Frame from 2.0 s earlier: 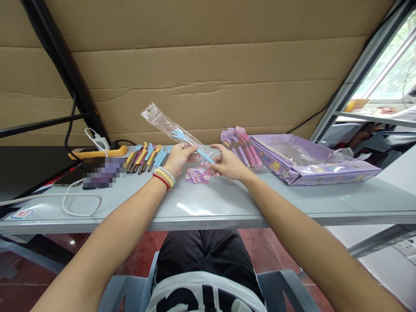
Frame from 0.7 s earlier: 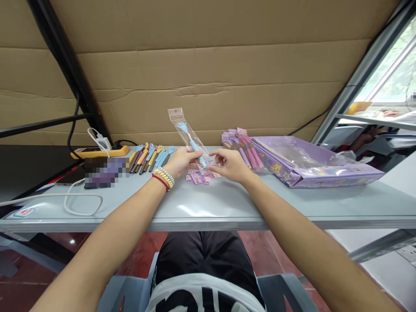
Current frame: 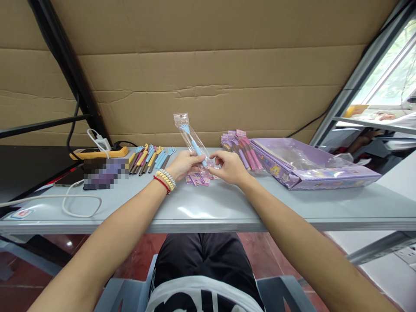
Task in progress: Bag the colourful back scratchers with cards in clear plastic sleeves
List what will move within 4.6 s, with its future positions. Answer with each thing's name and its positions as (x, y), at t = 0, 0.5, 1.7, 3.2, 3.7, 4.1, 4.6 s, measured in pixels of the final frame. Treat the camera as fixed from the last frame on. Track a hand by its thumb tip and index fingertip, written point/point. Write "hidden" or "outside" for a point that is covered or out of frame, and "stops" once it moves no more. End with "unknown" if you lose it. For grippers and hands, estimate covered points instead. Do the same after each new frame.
blue back scratcher: (195, 146) (186, 142) (199, 144) (206, 143) (211, 147) (208, 145) (196, 134)
clear plastic sleeve: (192, 142) (185, 140) (197, 136) (206, 137) (212, 140) (209, 139) (198, 124)
left hand: (209, 157)/(203, 160) (199, 150)/(197, 155) (212, 169)/(207, 161) (213, 166)/(212, 157) (214, 171)/(214, 163) (213, 169)/(211, 162) (192, 159)/(192, 150)

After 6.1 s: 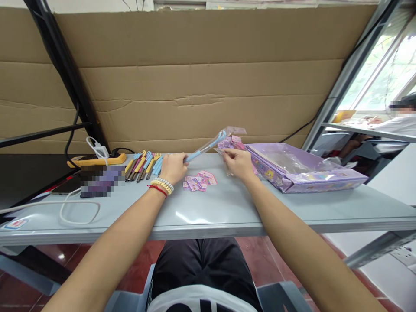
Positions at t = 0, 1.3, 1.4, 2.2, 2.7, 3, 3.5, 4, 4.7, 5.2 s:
blue back scratcher: (204, 148) (213, 157) (213, 157) (209, 158) (210, 159) (210, 160) (207, 158) stops
clear plastic sleeve: (213, 144) (222, 153) (222, 153) (219, 153) (220, 154) (220, 154) (217, 154) stops
small purple card: (221, 151) (246, 147) (248, 146) (249, 142) (255, 141) (253, 143) (250, 145) (249, 147) (245, 148) (241, 148)
left hand: (185, 163)/(187, 161) (192, 168)/(195, 166) (192, 169)/(196, 166) (191, 169)/(193, 169) (191, 169)/(192, 170) (190, 169)/(193, 169) (189, 168)/(191, 168) (186, 165)/(189, 161) stops
right hand: (224, 154)/(220, 153) (242, 147)/(246, 152) (244, 147)/(247, 151) (250, 148)/(253, 151) (256, 142)/(257, 135) (255, 144)/(257, 141) (251, 145)/(255, 143) (251, 148)/(252, 145) (245, 150)/(251, 148) (245, 153)/(239, 145)

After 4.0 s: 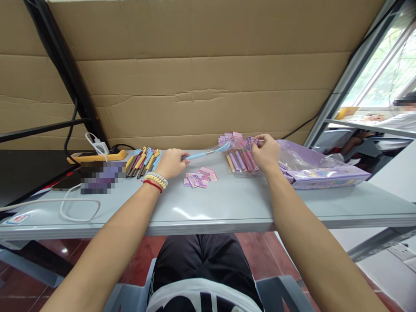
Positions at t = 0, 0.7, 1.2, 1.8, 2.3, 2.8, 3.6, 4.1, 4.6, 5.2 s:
blue back scratcher: (207, 153) (208, 153) (207, 153) (209, 154) (209, 154) (212, 155) (215, 159) (200, 142) (198, 146) (209, 151)
clear plastic sleeve: (218, 150) (219, 149) (217, 150) (218, 150) (218, 150) (220, 152) (222, 156) (201, 135) (196, 139) (206, 146)
small purple card: (251, 143) (247, 144) (243, 145) (241, 145) (239, 145) (241, 146) (249, 142) (203, 101) (190, 110) (193, 128)
left hand: (187, 161)/(190, 158) (188, 161)/(190, 159) (189, 161)/(190, 160) (190, 162)/(192, 159) (190, 162)/(192, 160) (192, 163)/(194, 161) (199, 172)/(198, 174) (205, 164)/(197, 162) (210, 171)/(200, 169) (212, 168)/(210, 157)
right hand: (252, 144)/(253, 142) (247, 146)/(253, 144) (247, 149)/(241, 141) (248, 149)/(245, 146) (241, 152)/(238, 147) (244, 147)/(244, 149) (245, 140)/(248, 138) (208, 177)/(205, 170) (201, 179)/(209, 180) (213, 167)/(219, 171)

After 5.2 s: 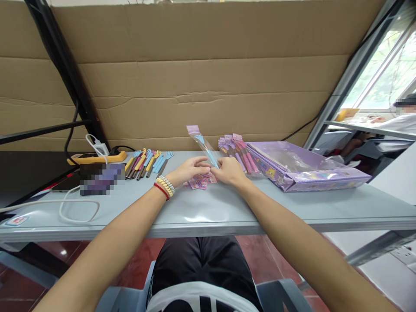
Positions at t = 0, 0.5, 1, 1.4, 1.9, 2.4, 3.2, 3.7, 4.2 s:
blue back scratcher: (209, 153) (217, 160) stops
clear plastic sleeve: (205, 148) (216, 158) stops
small purple card: (193, 130) (212, 147) stops
left hand: (211, 169)/(210, 159) (205, 167)/(204, 164) (205, 171)/(204, 167) (207, 173)/(205, 171) (206, 175)/(205, 173) (189, 168)/(192, 168) (192, 175)/(191, 176) (164, 166)/(159, 164) (167, 168)/(164, 165)
right hand: (212, 168)/(219, 173) (218, 171)/(223, 169) (217, 173)/(222, 167) (217, 172)/(215, 169) (213, 173)/(217, 161) (218, 162)/(223, 168) (215, 168)/(217, 172) stops

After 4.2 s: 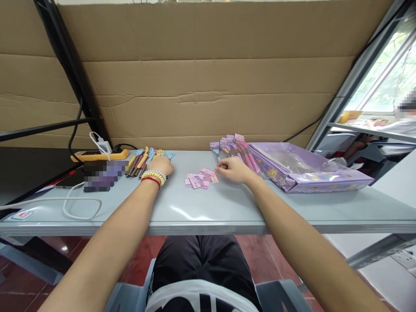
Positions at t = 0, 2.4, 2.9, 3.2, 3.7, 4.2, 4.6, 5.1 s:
blue back scratcher with metal shaft: (168, 159) (221, 159) stops
blue handle grip: hidden hidden (171, 161) (182, 155) (190, 160) (194, 165) (192, 163) (193, 168)
left hand: (170, 167)/(166, 164) (169, 165)/(165, 162) (169, 166)/(166, 164) (177, 163)/(176, 162) (189, 164)/(185, 167) (195, 164)/(192, 171) (190, 165)/(196, 162) (199, 169)/(190, 177)
right hand: (217, 169)/(219, 173) (214, 157)/(215, 163) (215, 156)/(216, 163) (216, 155)/(216, 161) (216, 154)/(216, 161) stops

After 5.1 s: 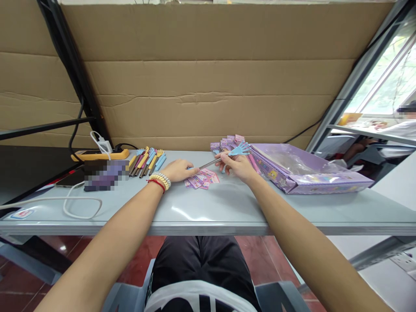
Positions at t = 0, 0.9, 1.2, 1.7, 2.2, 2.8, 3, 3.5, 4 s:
left hand: (200, 169)/(190, 177) (198, 164)/(195, 170) (199, 165)/(196, 171) (201, 167)/(196, 171) (198, 170)/(188, 175) (196, 169)/(188, 176) (194, 166)/(186, 173) (193, 165)/(188, 172) (198, 165)/(193, 168)
right hand: (220, 155)/(215, 159) (226, 151)/(220, 155) (227, 150)/(221, 154) (227, 153)/(221, 155) (226, 154)/(220, 156) (224, 156)/(218, 158) (223, 154)/(216, 157) (222, 155)/(216, 158) (235, 147)/(235, 148)

